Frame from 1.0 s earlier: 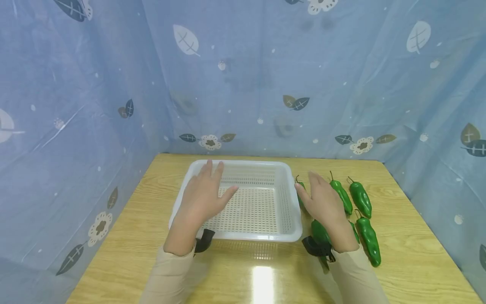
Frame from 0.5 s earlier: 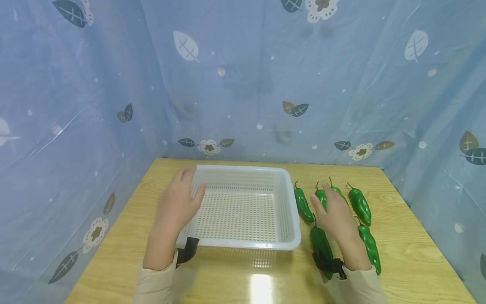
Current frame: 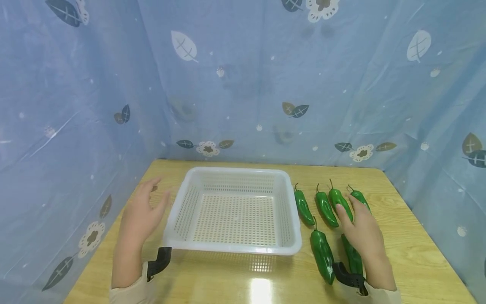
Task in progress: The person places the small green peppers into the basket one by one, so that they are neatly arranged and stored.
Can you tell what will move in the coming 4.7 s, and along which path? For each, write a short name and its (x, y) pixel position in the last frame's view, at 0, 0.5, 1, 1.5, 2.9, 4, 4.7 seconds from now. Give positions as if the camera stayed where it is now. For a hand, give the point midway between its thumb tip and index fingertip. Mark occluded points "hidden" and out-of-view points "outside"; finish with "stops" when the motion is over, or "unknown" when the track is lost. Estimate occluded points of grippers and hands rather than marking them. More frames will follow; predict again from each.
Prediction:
left hand: (165, 184) (157, 198) (164, 203) (169, 204) (175, 208) stops
right hand: (347, 201) (374, 216) (399, 232) (400, 240) (394, 251) (378, 246) (376, 244)

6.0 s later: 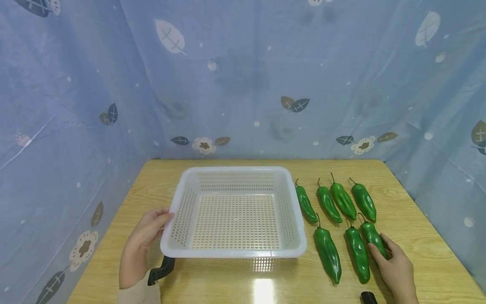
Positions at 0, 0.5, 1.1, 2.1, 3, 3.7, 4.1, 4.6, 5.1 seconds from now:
green pepper: (375, 242) (375, 242) (376, 236) (367, 209) (347, 197) (324, 183) (307, 177) (288, 175) (272, 176)
right hand: (382, 240) (381, 239) (382, 235) (373, 209) (351, 193) (326, 178) (309, 173) (290, 171) (273, 173)

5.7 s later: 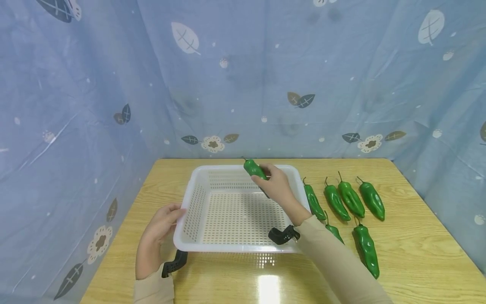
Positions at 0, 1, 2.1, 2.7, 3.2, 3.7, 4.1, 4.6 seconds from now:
green pepper: (257, 175) (233, 188) (222, 196) (221, 198) (217, 204) (214, 212) (210, 216) (208, 216)
right hand: (257, 171) (230, 186) (220, 196) (217, 199) (214, 203) (210, 209) (207, 213) (205, 216)

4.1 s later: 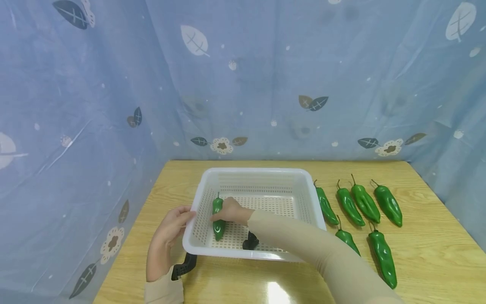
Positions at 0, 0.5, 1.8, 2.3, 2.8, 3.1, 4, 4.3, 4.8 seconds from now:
right hand: (215, 216) (213, 218) (237, 194) (258, 181) (286, 175) (305, 171) (355, 194) (370, 205) (384, 218)

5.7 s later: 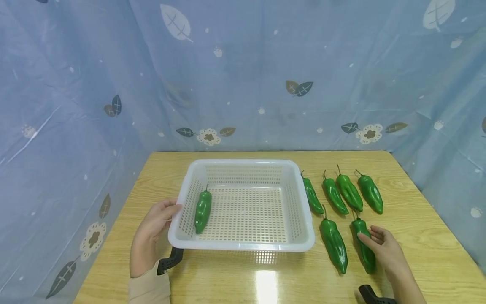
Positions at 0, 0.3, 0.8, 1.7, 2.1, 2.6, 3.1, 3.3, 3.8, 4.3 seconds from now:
green pepper: (364, 245) (364, 245) (364, 244) (366, 242) (366, 239) (364, 235) (364, 228) (361, 225) (354, 214) (349, 207)
right hand: (370, 228) (368, 229) (366, 231) (365, 231) (368, 227) (365, 225) (362, 217) (358, 213) (350, 203) (345, 197)

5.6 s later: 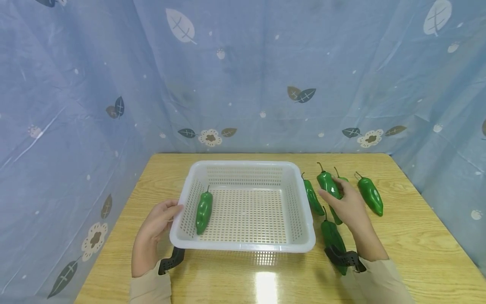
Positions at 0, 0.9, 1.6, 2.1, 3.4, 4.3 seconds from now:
green pepper: (330, 192) (313, 185) (306, 185) (295, 181) (259, 182) (252, 185)
right hand: (329, 182) (312, 174) (303, 174) (292, 171) (254, 173) (246, 178)

